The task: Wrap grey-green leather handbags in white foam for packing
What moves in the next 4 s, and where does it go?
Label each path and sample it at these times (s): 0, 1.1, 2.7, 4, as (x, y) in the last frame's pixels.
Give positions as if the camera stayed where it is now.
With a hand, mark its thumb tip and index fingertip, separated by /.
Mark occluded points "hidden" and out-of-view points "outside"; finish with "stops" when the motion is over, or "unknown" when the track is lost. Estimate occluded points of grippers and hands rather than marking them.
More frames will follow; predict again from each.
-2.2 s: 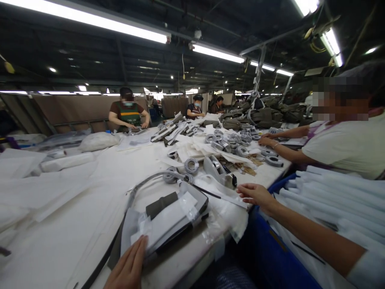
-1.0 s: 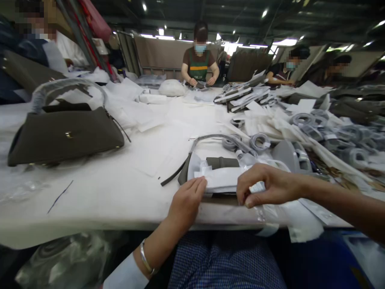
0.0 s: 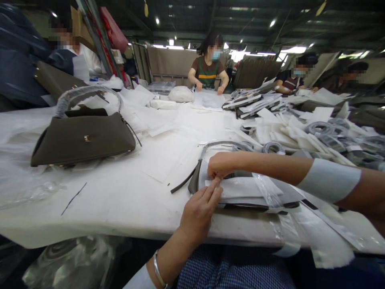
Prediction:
foam-wrapped grey-green handbag: (244, 186) (244, 186) (240, 185) (287, 263)
left hand: (210, 201)/(223, 188) (208, 203)/(223, 192) (206, 170)/(193, 158) (264, 127)/(246, 151)
right hand: (218, 180)/(217, 181) (213, 162)/(215, 161) (277, 169)/(277, 156) (266, 196)/(272, 187)

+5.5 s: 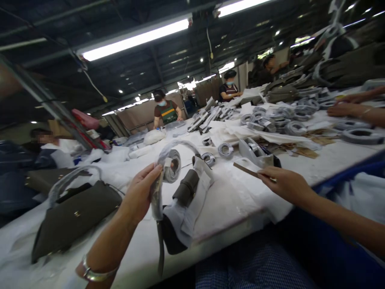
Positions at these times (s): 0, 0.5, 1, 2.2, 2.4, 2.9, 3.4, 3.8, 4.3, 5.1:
foam-wrapped grey-green handbag: (185, 201) (180, 213) (176, 218) (176, 223) (180, 220) (186, 195) (190, 194) (187, 198) (188, 201) (184, 201)
coiled plastic-wrapped shoulder strap: (170, 165) (176, 173) (181, 163) (179, 168) (182, 160) (185, 164) (186, 161) (187, 162) (181, 169) (180, 166)
brown-backed paper strip: (248, 171) (186, 171) (178, 171) (173, 172) (176, 170) (177, 173) (178, 170) (180, 171) (176, 176) (176, 173)
left hand: (166, 166)/(167, 165) (171, 172)/(177, 167) (174, 176)/(181, 171) (177, 175)/(176, 176) (178, 177)/(178, 176) (168, 181)/(176, 166) (169, 185)/(172, 166) (179, 179)/(178, 166) (180, 177)/(170, 167) (180, 176)/(171, 167)
right hand: (258, 176)/(254, 176) (185, 177)/(182, 179) (180, 164)/(176, 173) (179, 172)/(177, 170) (177, 170)/(178, 168) (176, 169)/(186, 173) (179, 174)/(181, 171) (184, 173)/(188, 177) (232, 163)/(228, 160) (269, 153)/(268, 156)

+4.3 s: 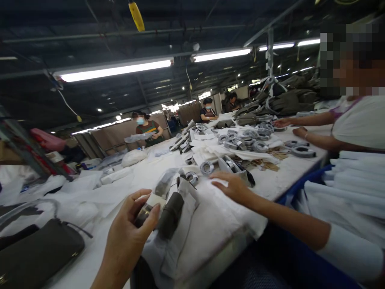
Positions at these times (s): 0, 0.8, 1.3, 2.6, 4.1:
foam-wrapped grey-green handbag: (168, 229) (166, 231) (164, 234) (159, 252) (160, 253)
right hand: (212, 181)/(209, 179) (243, 170)/(243, 172) (244, 183)/(245, 183) (159, 201)/(169, 211) (157, 202)/(160, 202)

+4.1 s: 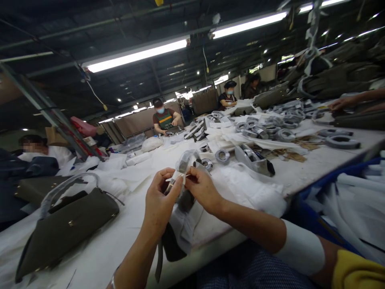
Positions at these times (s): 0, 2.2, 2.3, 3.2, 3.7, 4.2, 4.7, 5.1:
foam-wrapped grey-green handbag: (182, 221) (179, 208) stops
brown and white hang tags on string: hidden hidden hidden (222, 186) (224, 193) (226, 195) (233, 194) (227, 191)
right hand: (179, 179)/(182, 180) (275, 137)/(273, 140) (273, 134)/(270, 137) (226, 198)/(220, 183) (230, 186)/(226, 185) (237, 179)/(231, 177) (239, 174)/(232, 172) (237, 175)/(231, 174)

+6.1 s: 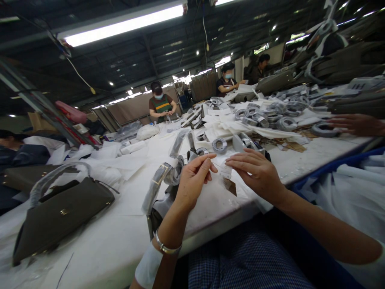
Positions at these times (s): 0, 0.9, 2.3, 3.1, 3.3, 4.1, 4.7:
foam-wrapped grey-green handbag: (168, 201) (168, 201) (168, 201) (168, 201) (168, 201) (167, 210) (166, 206)
brown and white hang tags on string: (230, 185) (227, 187) (213, 190) (207, 214) (219, 224) (178, 206) (180, 204)
left hand: (211, 160)/(216, 157) (223, 177)/(214, 160) (211, 181)/(209, 167) (204, 178)/(205, 164) (191, 193)/(193, 175) (162, 200)/(167, 200) (162, 199)/(165, 187)
right hand: (234, 166)/(225, 165) (228, 164)/(225, 165) (232, 173)/(226, 171) (198, 199)/(192, 189) (197, 201)/(197, 207) (156, 191)/(161, 202) (161, 188)/(164, 200)

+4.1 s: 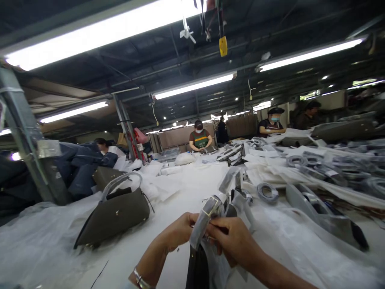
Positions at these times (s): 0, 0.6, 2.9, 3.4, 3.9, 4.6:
foam-wrapped grey-green handbag: (217, 253) (215, 248) (234, 216) (223, 230) (215, 252) (219, 235)
brown-backed paper strip: (220, 197) (221, 197) (226, 202) (222, 199) (221, 200) (220, 202)
brown and white hang tags on string: (229, 255) (229, 253) (198, 241) (211, 274) outside hidden
left hand: (213, 238)/(215, 241) (213, 236)/(215, 224) unknown
right hand: (205, 225)/(207, 241) (209, 223)/(210, 239) (207, 232)/(196, 220) (204, 236)/(197, 232) (218, 223)/(204, 219) (241, 244)/(230, 241)

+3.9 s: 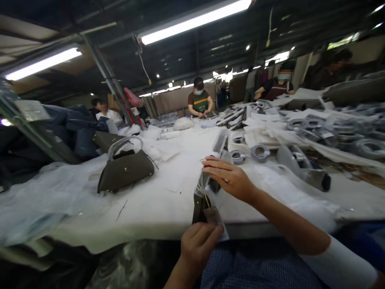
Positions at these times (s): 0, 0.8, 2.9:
foam-wrapped grey-green handbag: (211, 193) (214, 182) (208, 130)
left hand: (214, 232)/(224, 227) (203, 195)/(202, 178) (209, 151)/(208, 149)
right hand: (215, 174)/(203, 171) (231, 188)/(222, 187) unknown

